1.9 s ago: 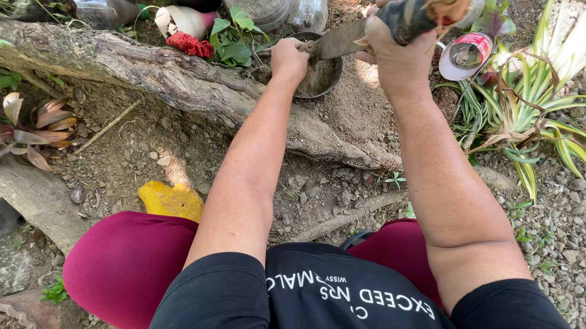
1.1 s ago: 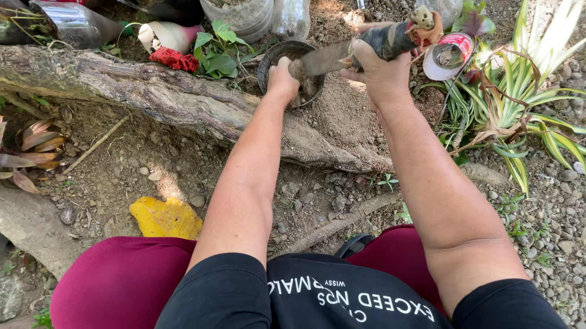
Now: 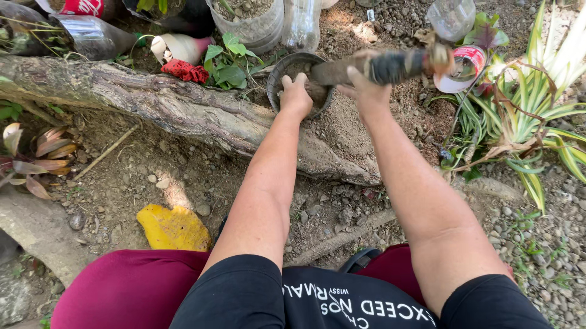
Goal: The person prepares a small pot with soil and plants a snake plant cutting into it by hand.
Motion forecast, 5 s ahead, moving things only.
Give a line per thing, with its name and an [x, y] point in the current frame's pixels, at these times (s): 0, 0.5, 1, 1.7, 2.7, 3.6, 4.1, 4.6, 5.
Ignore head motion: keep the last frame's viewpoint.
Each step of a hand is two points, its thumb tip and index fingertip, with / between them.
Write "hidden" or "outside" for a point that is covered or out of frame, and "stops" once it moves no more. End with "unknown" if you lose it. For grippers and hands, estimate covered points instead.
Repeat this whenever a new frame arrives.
machete with a tape-wrapped handle: [375, 69] [369, 51] [367, 54] [371, 59] [371, 59] [362, 49] [362, 43] [357, 52] [355, 44]
left hand: [304, 97]/[306, 78] [302, 85]/[279, 65] [292, 80]/[298, 68] [305, 94]/[283, 63] [292, 107]/[295, 80] [296, 81]/[289, 58] [287, 77]/[296, 67] [309, 97]/[315, 89] [288, 78]/[293, 66]
right hand: [345, 72]/[355, 58] [346, 56]/[347, 46] [343, 51]/[345, 41] [349, 57]/[353, 48] [350, 70]/[355, 57] [340, 46]/[344, 35] [346, 42]/[347, 33] [340, 57]/[340, 50] [339, 44]/[337, 36]

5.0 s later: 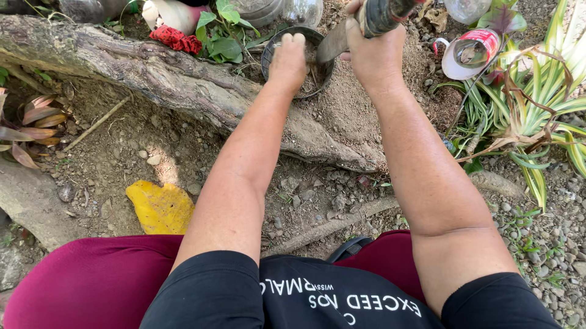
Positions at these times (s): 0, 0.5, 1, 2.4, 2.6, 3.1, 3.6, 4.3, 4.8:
machete with a tape-wrapped handle: [366, 22] [351, 31] [361, 20] [386, 40] [373, 21] [355, 37] [374, 36] [363, 38] [381, 59]
left hand: [294, 59]/[300, 46] [304, 73]/[305, 46] [299, 51]/[297, 45] [306, 80]/[303, 53] [294, 51]/[303, 36] [298, 74]/[286, 44] [310, 80]/[302, 47] [294, 69]/[280, 48] [313, 73]/[303, 57]
right hand: [349, 21]/[348, 13] [334, 31]/[332, 27] [341, 15]/[341, 7] [352, 42]/[365, 36] [349, 28]/[353, 4] [342, 39]/[334, 29] [346, 43]/[350, 30] [341, 50]/[340, 40] [349, 61]/[362, 51]

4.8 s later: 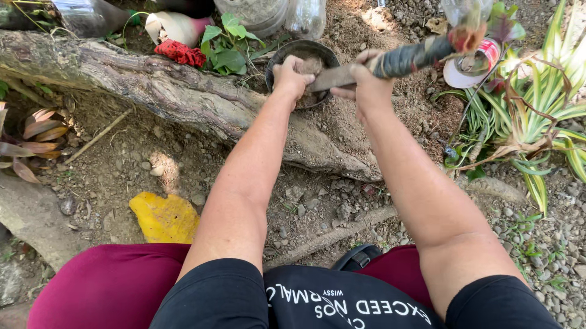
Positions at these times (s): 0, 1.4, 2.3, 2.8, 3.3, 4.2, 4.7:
machete with a tape-wrapped handle: [379, 66] [376, 45] [372, 80] [358, 64] [354, 91] [353, 66] [360, 53]
left hand: [313, 80]/[303, 65] [308, 70]/[295, 56] [296, 67]/[291, 66] [304, 63]/[310, 55] [285, 30]/[291, 18] [292, 36]/[299, 14] [305, 59]/[319, 46]
right hand: [348, 69]/[360, 59] [346, 52]/[353, 39] [349, 71]/[359, 65] [336, 52]/[341, 48] [332, 78]/[344, 75] [341, 55]/[340, 49] [345, 40]/[351, 31]

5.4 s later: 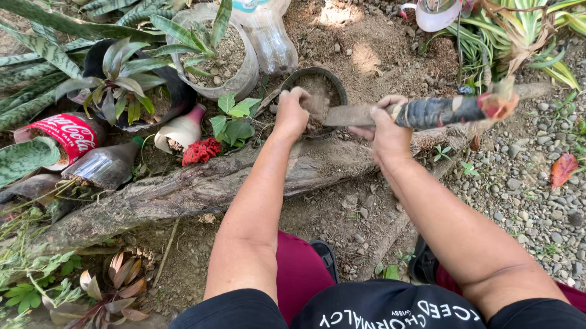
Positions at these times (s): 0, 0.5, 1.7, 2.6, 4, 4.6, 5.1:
machete with a tape-wrapped handle: [398, 114] [376, 87] [399, 114] [377, 90] [378, 87] [363, 85] [387, 94]
left hand: [303, 111]/[307, 95] [304, 112]/[307, 80] [311, 123]/[302, 106] [263, 103]/[266, 100] [311, 99]/[288, 85] [302, 86]/[300, 84] [299, 100]/[287, 97]
right hand: [371, 111]/[383, 102] [349, 85]/[350, 80] [375, 105]/[384, 99] [354, 89]/[360, 81] [350, 87]/[358, 79] [338, 87]/[339, 80] [360, 92]/[368, 84]

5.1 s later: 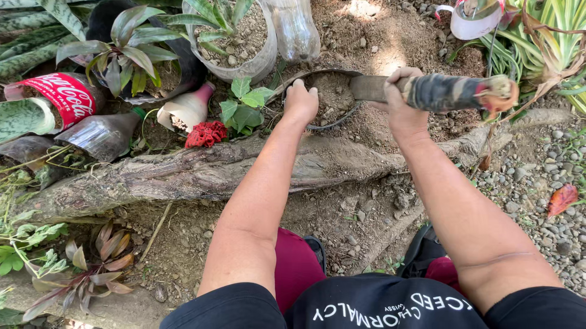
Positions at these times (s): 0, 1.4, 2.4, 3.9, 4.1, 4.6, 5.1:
machete with a tape-wrapped handle: [410, 91] [409, 82] [404, 85] [396, 74] [398, 97] [394, 90] [409, 98]
left hand: [316, 90]/[303, 86] [318, 89]/[324, 79] [326, 94]/[331, 74] [337, 95]/[323, 76] [330, 99]/[319, 70] [329, 83]/[327, 81] [336, 95]/[320, 74]
right hand: [383, 86]/[393, 79] [380, 80]/[389, 70] [378, 79]/[387, 69] [368, 70]/[374, 63] [372, 92]/[382, 85] [367, 89]/[373, 80] [383, 92]/[394, 85]

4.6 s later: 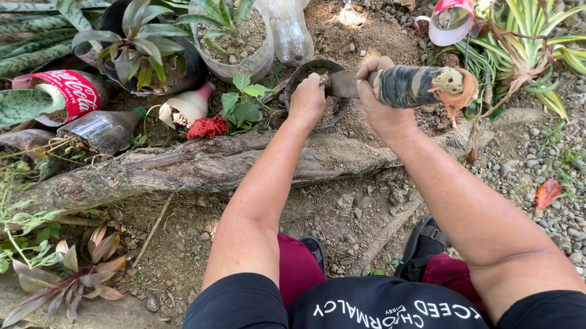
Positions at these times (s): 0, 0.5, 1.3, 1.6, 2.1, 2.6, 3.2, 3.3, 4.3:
machete with a tape-wrapped handle: [383, 86] [396, 96] [380, 87] [384, 86] [394, 68] [394, 97] [375, 82] [371, 88] [396, 91]
left hand: [320, 85]/[318, 83] [327, 95]/[311, 76] [322, 88]/[311, 71] [327, 104]/[313, 78] [321, 101]/[310, 83] [327, 106]/[317, 80] [315, 92]/[309, 73] [317, 94]/[304, 76] [314, 108]/[304, 81]
right hand: [357, 85]/[362, 76] [372, 90]/[381, 84] [358, 87]/[358, 82] [361, 88]/[369, 77] [370, 81]/[378, 68] [368, 98]/[378, 88] [357, 81]/[356, 77] [356, 85]/[352, 82] [373, 98]/[373, 94]

